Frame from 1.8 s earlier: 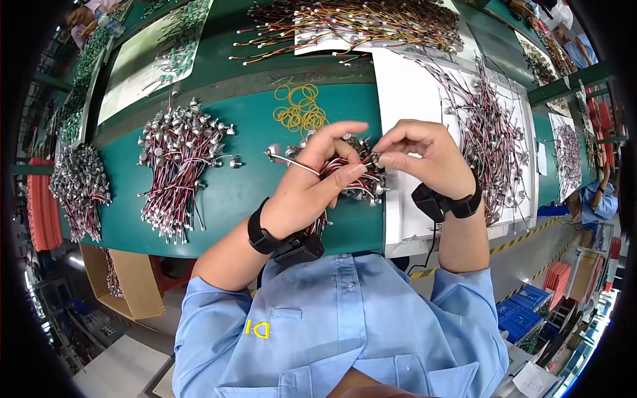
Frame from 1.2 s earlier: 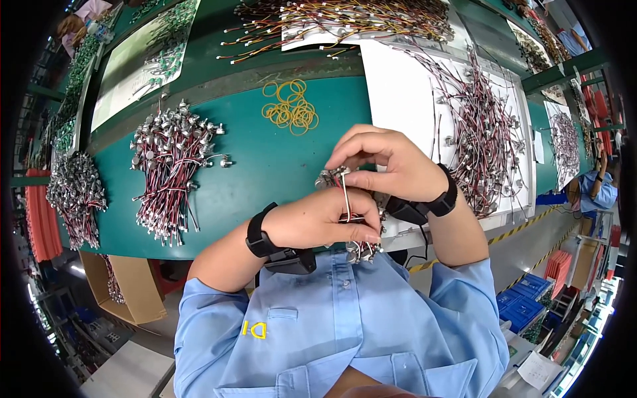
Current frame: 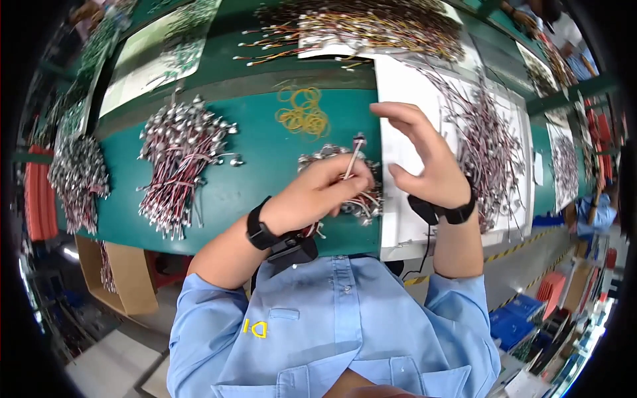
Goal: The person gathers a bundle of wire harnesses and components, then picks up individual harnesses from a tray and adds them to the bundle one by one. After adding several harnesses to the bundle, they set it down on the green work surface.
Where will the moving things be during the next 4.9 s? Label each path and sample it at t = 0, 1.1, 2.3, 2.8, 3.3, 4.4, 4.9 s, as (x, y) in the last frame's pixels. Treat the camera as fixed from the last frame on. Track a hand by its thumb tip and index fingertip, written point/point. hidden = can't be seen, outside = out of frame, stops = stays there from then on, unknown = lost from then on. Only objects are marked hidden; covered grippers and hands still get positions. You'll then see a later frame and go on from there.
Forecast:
bundle of red and black wire harnesses: (338, 187) (340, 207) (301, 204) (230, 169) (186, 153) (193, 147) (193, 147)
left hand: (366, 186)/(368, 190) (344, 181)/(342, 151) (339, 187)/(336, 169) (224, 152)/(197, 138) (179, 158)/(173, 159) (230, 156)/(187, 113) (208, 143)/(176, 103)
right hand: (390, 176)/(385, 125) (353, 181)/(352, 159) (353, 187)/(345, 162) (347, 214)/(332, 152) (347, 204)/(335, 168) (400, 235)/(394, 207) (494, 202)/(498, 192)

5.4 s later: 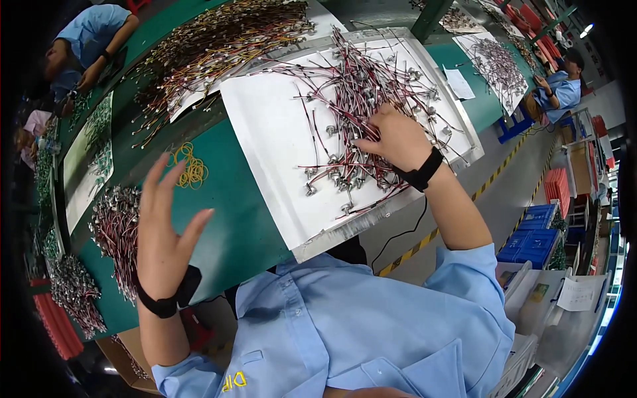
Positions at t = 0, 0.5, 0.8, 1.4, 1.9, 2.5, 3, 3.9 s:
bundle of red and black wire harnesses: hidden (330, 117) (293, 114) (281, 115) (278, 117) (270, 114) (255, 112) (299, 96)
left hand: (204, 215)/(181, 169) (350, 113)/(341, 98) (293, 84)/(297, 83) (286, 73)/(283, 71) (276, 70)/(286, 96) (275, 69)/(283, 95) (249, 69)/(267, 95) (324, 88)/(325, 97)
right hand: (364, 139)/(377, 130) (354, 129)/(355, 121) (342, 135)/(334, 120) (375, 150)/(364, 142) (351, 141)/(348, 132) (369, 122)/(373, 117) (364, 76)/(378, 82) (341, 18)/outside

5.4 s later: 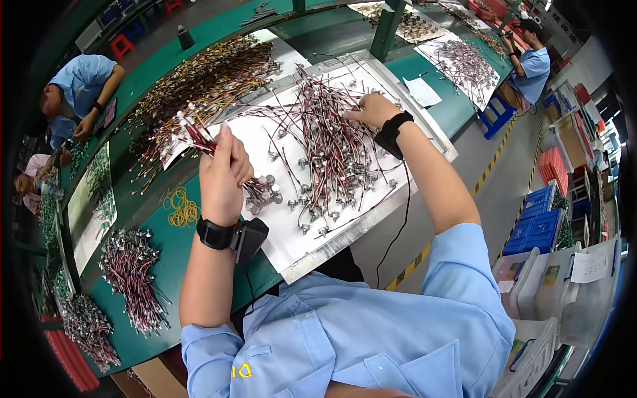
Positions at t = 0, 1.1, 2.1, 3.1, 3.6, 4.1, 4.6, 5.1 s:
bundle of red and black wire harnesses: (227, 164) (226, 131) (228, 141) (256, 156) (220, 170) (217, 172) (208, 167) (232, 165)
red and black wire harness: hidden hidden hidden hidden hidden hidden (242, 145) (238, 118)
left hand: (219, 125)/(232, 158) (236, 102)/(254, 112) (228, 109)/(247, 112) (276, 129)/(281, 150) (217, 128)/(231, 159) (220, 134)/(225, 138) (191, 129)/(216, 129) (221, 119)/(247, 132)
right hand: (351, 111)/(361, 104) (288, 141)/(296, 142) (318, 112)/(318, 107) (247, 98)/(243, 86) (285, 110)/(288, 98) (307, 97)/(317, 96) (275, 161)/(284, 164) (240, 142)/(255, 137)

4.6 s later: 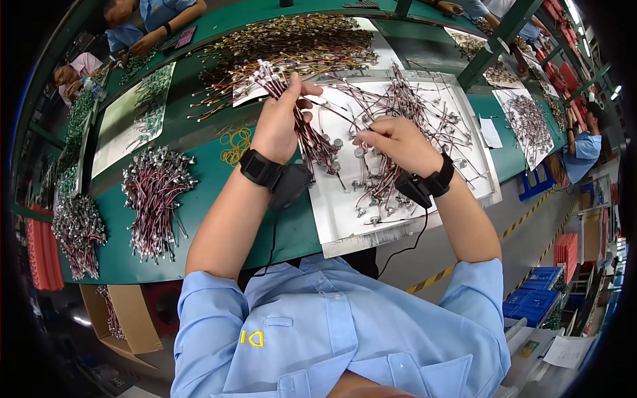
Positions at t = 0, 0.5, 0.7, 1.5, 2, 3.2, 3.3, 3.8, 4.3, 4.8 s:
bundle of red and black wire harnesses: (297, 117) (327, 125) (326, 129) (314, 126) (282, 118) (327, 105) (330, 106) (313, 111) (304, 113) (317, 109)
red and black wire harness: (336, 112) (353, 86) (360, 94) (319, 97) hidden hidden hidden hidden hidden hidden
small bunch of wire harnesses: hidden hidden hidden hidden hidden hidden hidden (350, 104) (369, 93) (437, 51)
left hand: (297, 76)/(318, 87) (335, 79)/(352, 102) (333, 90)/(348, 110) (322, 93)/(334, 102) (295, 85)/(306, 96) (332, 66)/(337, 86) (332, 68)/(337, 88) (311, 73)/(319, 93) (300, 77)/(310, 95) (321, 70)/(326, 91)
right hand: (363, 139)/(367, 145) (348, 108)/(360, 110) (340, 95)/(345, 91) (333, 87)/(335, 89) (344, 183)/(355, 174) (377, 93)/(391, 96) (373, 94)/(387, 96) (341, 108)/(354, 100) (359, 97)/(364, 87) (425, 44)/(430, 48)

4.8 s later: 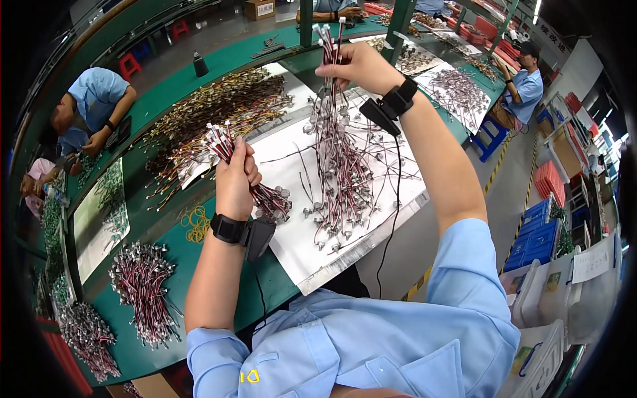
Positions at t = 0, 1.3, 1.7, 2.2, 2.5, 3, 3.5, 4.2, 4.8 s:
bundle of red and black wire harnesses: (247, 174) (259, 179) (273, 188) (257, 166) (250, 160) (224, 174) (234, 177) (237, 184) (238, 187)
small bunch of wire harnesses: (332, 78) (259, 140) hidden hidden hidden hidden hidden hidden hidden
left hand: (238, 139)/(249, 155) (252, 151)/(263, 148) (281, 158)/(283, 159) (271, 130)/(275, 135) (269, 139)/(271, 145) (216, 140)/(232, 159) (234, 150)/(246, 169) (239, 160)/(253, 175) (240, 162)/(255, 178)
right hand: (319, 77)/(326, 78) (253, 132)/(261, 117) (248, 140)/(240, 111) (273, 196)/(256, 151) (252, 197)/(249, 181) (345, 160)/(354, 155) (365, 168)/(371, 165) (325, 129)/(329, 125) (319, 155)/(325, 140)

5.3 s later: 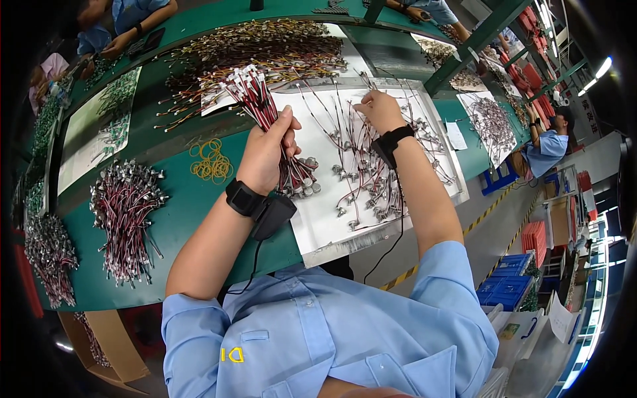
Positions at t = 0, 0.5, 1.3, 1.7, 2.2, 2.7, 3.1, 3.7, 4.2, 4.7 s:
bundle of red and black wire harnesses: hidden hidden (271, 134) (288, 119) (282, 118) (292, 118) (296, 118) (304, 121) (320, 131) (322, 135)
small bunch of wire harnesses: (336, 134) (337, 132) (323, 120) (325, 127) (375, 99) (320, 154) (343, 130) (346, 123) (348, 92) hidden
right hand: (351, 111)/(366, 111) (335, 127)/(351, 122) (314, 121)/(327, 115) (321, 129)/(330, 118) (362, 108)/(367, 102) (323, 161)/(333, 156) (334, 139)/(341, 142) (333, 128)/(342, 129) (343, 83)/(340, 79) (347, 62)/(347, 15)

